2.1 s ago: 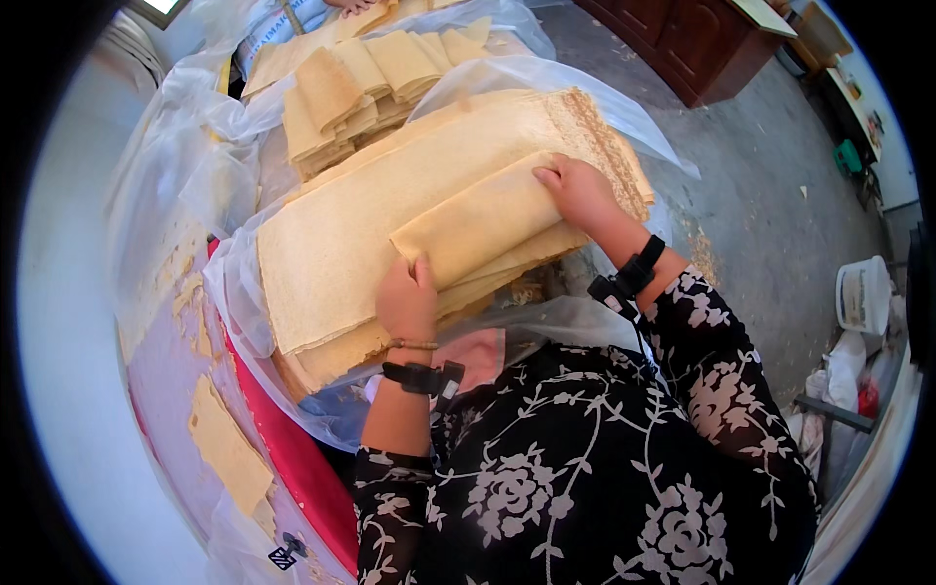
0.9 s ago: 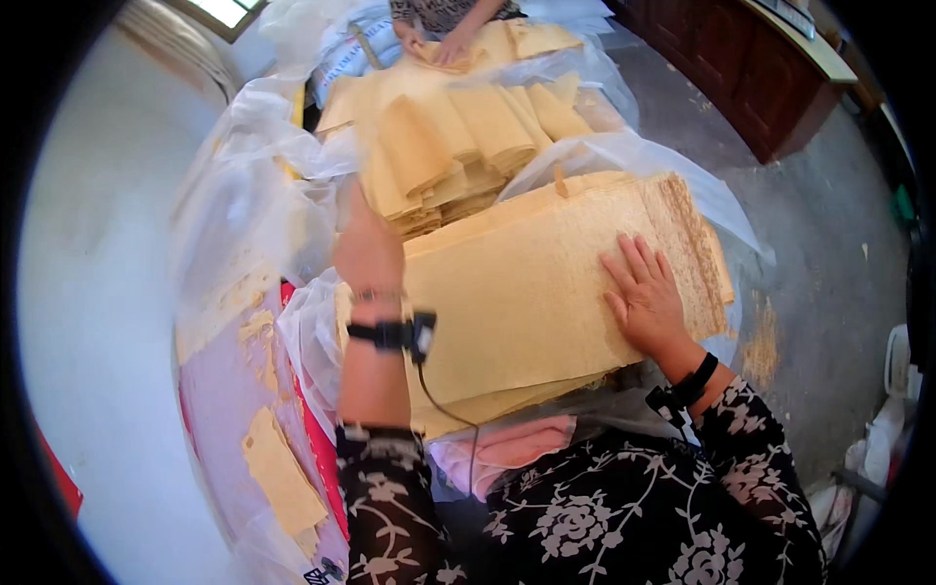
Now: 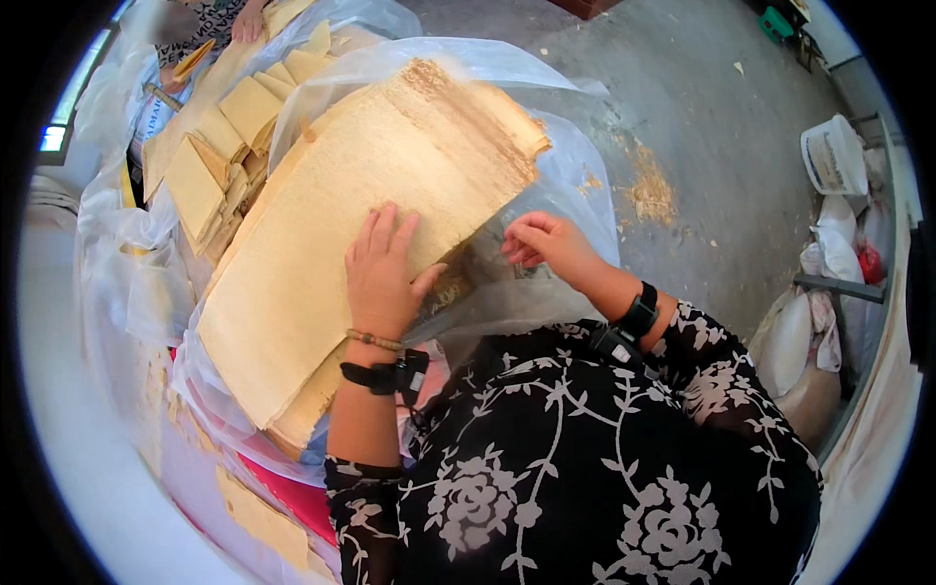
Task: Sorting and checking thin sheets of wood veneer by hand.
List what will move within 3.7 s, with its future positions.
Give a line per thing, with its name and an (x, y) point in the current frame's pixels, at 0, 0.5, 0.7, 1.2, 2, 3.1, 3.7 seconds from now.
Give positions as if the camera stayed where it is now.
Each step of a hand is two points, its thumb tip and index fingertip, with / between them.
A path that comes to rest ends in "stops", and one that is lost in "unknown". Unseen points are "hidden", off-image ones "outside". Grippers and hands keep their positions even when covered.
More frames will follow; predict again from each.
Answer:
thin pale yellow veneer sheet: (344, 212) (366, 211) (367, 212) (347, 224) (312, 262) (282, 279) (159, 324)
left hand: (429, 263)/(408, 213) (484, 226)/(464, 186) (473, 220)/(460, 189) (445, 196)/(435, 193) (307, 331)/(325, 326) (261, 325)/(278, 316) (184, 417)/(160, 393)
right hand: (513, 229)/(500, 230) (526, 174)/(514, 164) (532, 161)/(510, 164) (490, 176)/(478, 188) (352, 246)/(380, 247) (367, 275)/(339, 255) (361, 269)/(348, 241)

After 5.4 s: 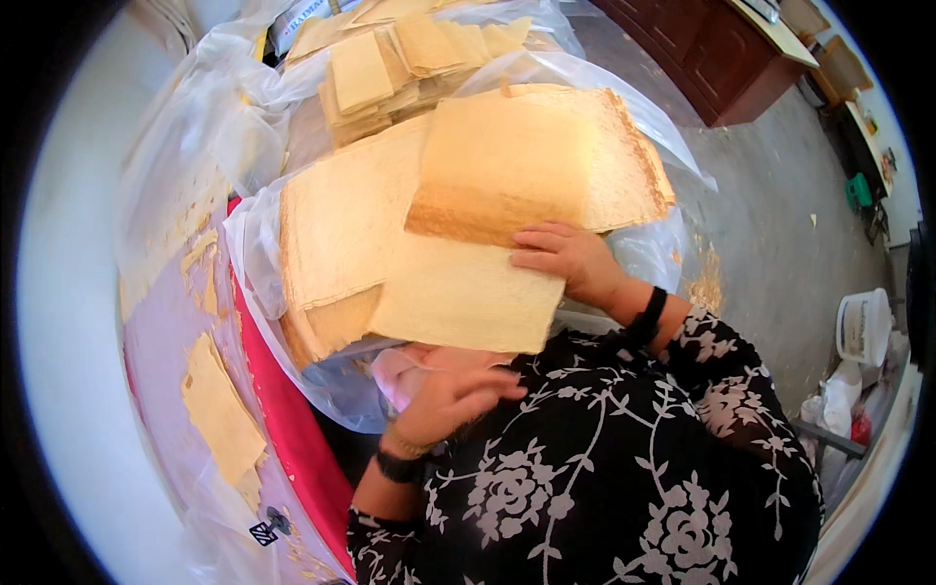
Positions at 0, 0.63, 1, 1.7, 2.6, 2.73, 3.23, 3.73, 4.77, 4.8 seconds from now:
thin pale yellow veneer sheet: (490, 219) (531, 162) (521, 159) (520, 211) (508, 207) (504, 206) (333, 28) (361, 60) stops
thin pale yellow veneer sheet: (373, 205) (373, 205) (373, 205) (373, 205) (373, 205) (373, 205) (373, 205) (373, 205) (514, 172) (515, 172)
left hand: (475, 391)/(480, 383) (473, 219)/(469, 218) (474, 195)/(452, 197) (460, 256)/(461, 239) (516, 237)/(501, 191) (487, 237)/(484, 200) (341, 69)/(335, 64) (482, 148)/(480, 126) (586, 227)/(582, 185) (595, 226)/(590, 184)
right hand: (535, 275)/(513, 255) (592, 205)/(587, 202) (572, 207)/(578, 163) (601, 213)/(595, 208) (535, 207)/(521, 174) (537, 198)/(522, 167) (536, 196)/(529, 160) (536, 190)/(528, 164) (630, 206)/(616, 208) (630, 205)/(615, 208)

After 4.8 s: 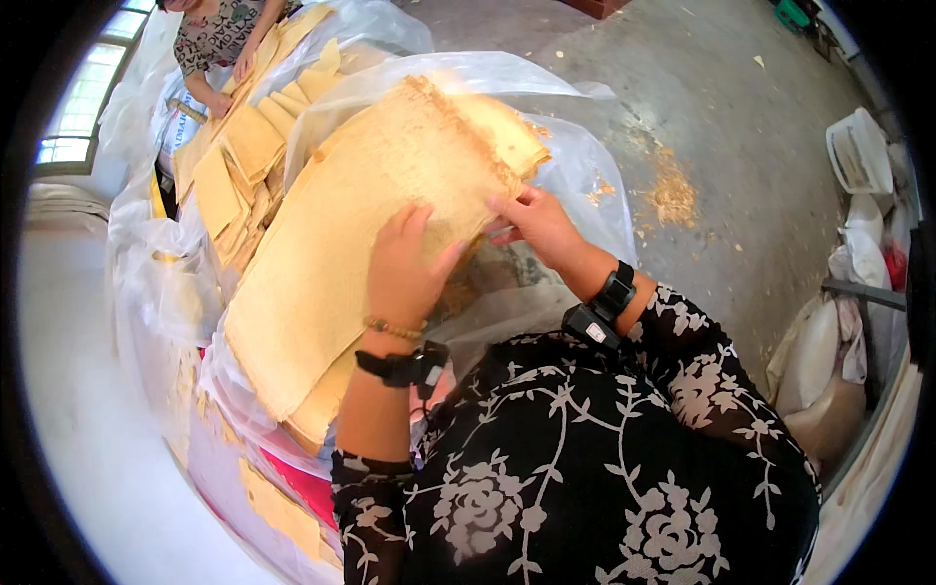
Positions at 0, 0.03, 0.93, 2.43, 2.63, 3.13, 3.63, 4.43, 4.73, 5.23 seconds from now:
thin pale yellow veneer sheet: (358, 234) (358, 234) (354, 236) (285, 311) (290, 299) (289, 308) (262, 323) (218, 399) (322, 303) (322, 302)
left hand: (455, 245)/(427, 206) (462, 239)/(434, 200) (472, 203)/(455, 189) (361, 314)/(333, 297) (380, 303)/(354, 283) (355, 293)/(344, 291) (239, 376)/(243, 356) (322, 334)/(318, 335) (362, 353)/(337, 337) (328, 377)/(335, 368)
right hand: (492, 193)/(484, 199) (491, 193)/(483, 200) (472, 183)/(472, 192) (381, 275)/(414, 268) (384, 268)/(414, 271) (365, 274)/(356, 258) (378, 291)/(353, 260) (354, 236)/(351, 265) (410, 209)/(419, 202) (408, 333)/(365, 301)

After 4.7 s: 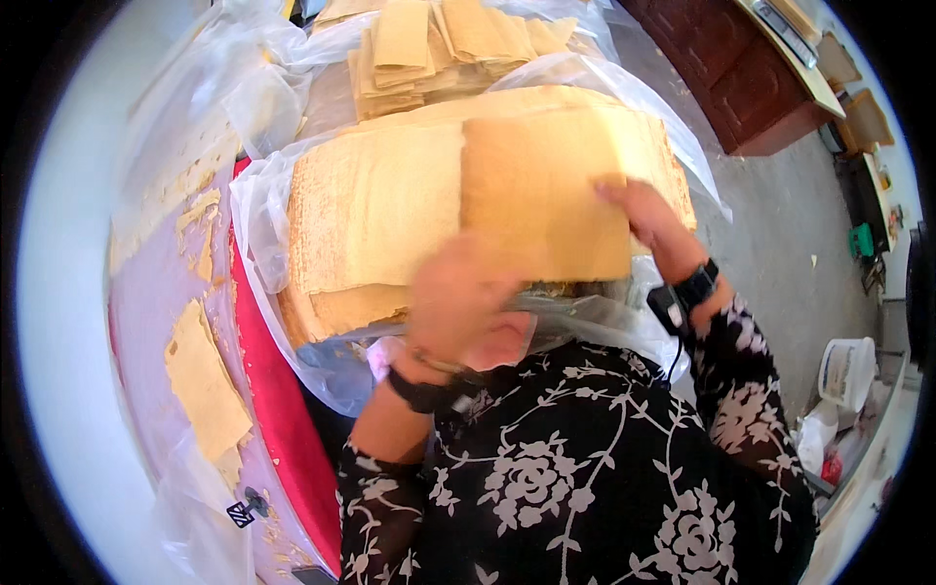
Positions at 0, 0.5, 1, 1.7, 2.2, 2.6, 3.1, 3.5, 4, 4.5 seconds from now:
thin pale yellow veneer sheet: (490, 202) (502, 201) (543, 238) (545, 164) (550, 164) (547, 191) (545, 215) (547, 204) (542, 207) (413, 23)
left hand: (506, 271)/(491, 240) (407, 275)/(409, 272) (398, 321)/(405, 294) (494, 204)/(482, 200) (537, 230)/(538, 172) (511, 275)/(534, 238) (466, 223)/(469, 221) (512, 199)/(488, 163) (535, 245)/(527, 188) (405, 97)/(416, 64)
right hand: (594, 191)/(591, 191) (526, 284)/(519, 231) (593, 269)/(584, 255) (612, 216)/(616, 200) (595, 243)/(591, 206) (630, 244)/(614, 228) (622, 212)/(613, 206) (611, 190)/(620, 198) (566, 217)/(570, 172) (609, 195)/(609, 164)

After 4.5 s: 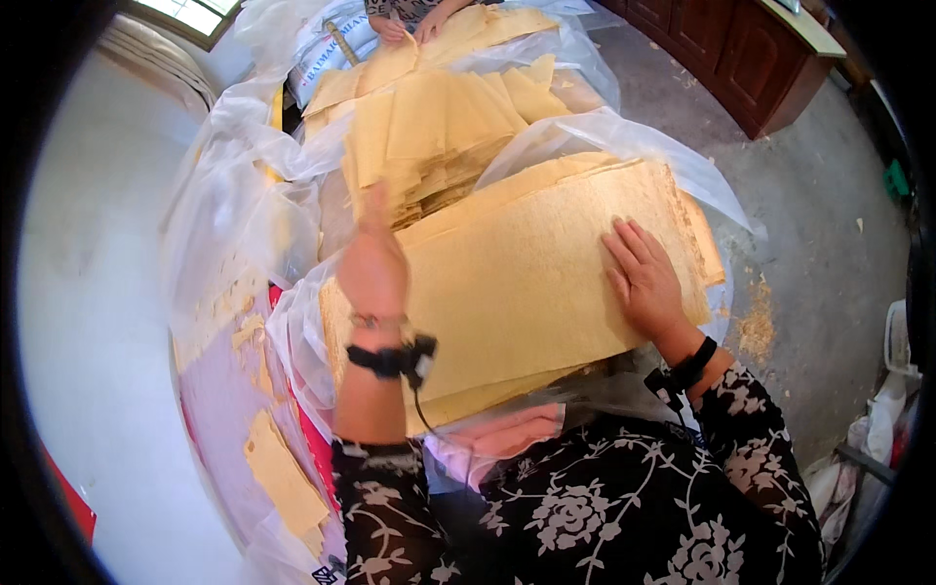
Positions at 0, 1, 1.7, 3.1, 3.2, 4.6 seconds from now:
thin pale yellow veneer sheet: (512, 278) (512, 278) (576, 281) (466, 310) (465, 306) (418, 298)
left hand: (389, 230)/(389, 192) (606, 338)/(612, 288) (625, 329)/(617, 283) (435, 366)/(441, 366) (438, 372)/(432, 374) (370, 358)/(382, 350)
right hand: (615, 269)/(609, 236) (690, 313)/(680, 306) (668, 291)/(655, 278) (538, 319)/(557, 320) (535, 321)/(558, 322) (534, 307)/(526, 268)

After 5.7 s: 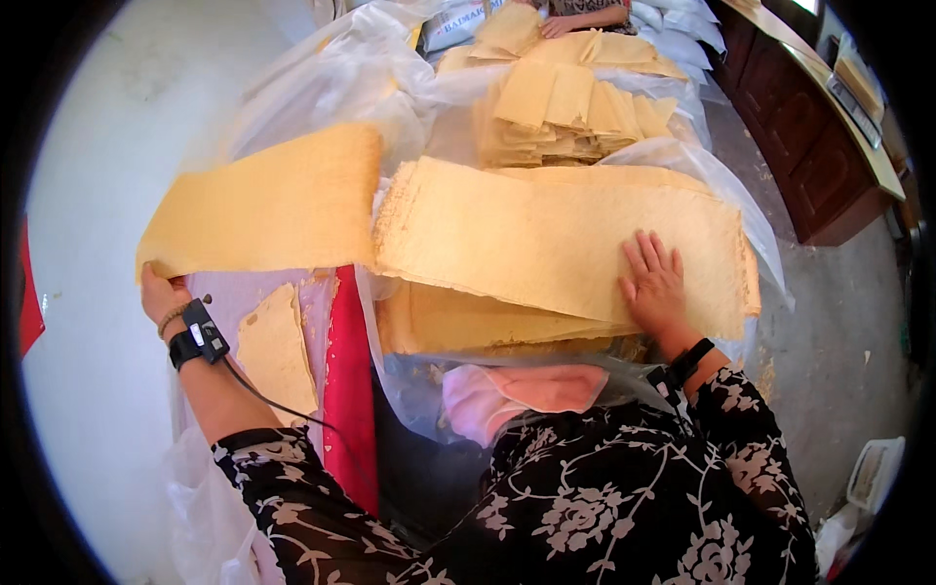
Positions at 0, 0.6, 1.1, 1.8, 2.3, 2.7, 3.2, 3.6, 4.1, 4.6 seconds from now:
thin pale yellow veneer sheet: (300, 205) (560, 227) (583, 263) (586, 279) (624, 305) (627, 243) (624, 244) (630, 255) (632, 267) (627, 265)
left hand: (149, 254)/(156, 246) (648, 307)/(647, 302) (462, 297)/(440, 295) (537, 388)/(548, 394) (506, 329)/(515, 307) (562, 281)/(555, 285) (569, 269)/(546, 258) (613, 326)/(617, 265) (564, 296)/(574, 281) (563, 273)/(549, 285)

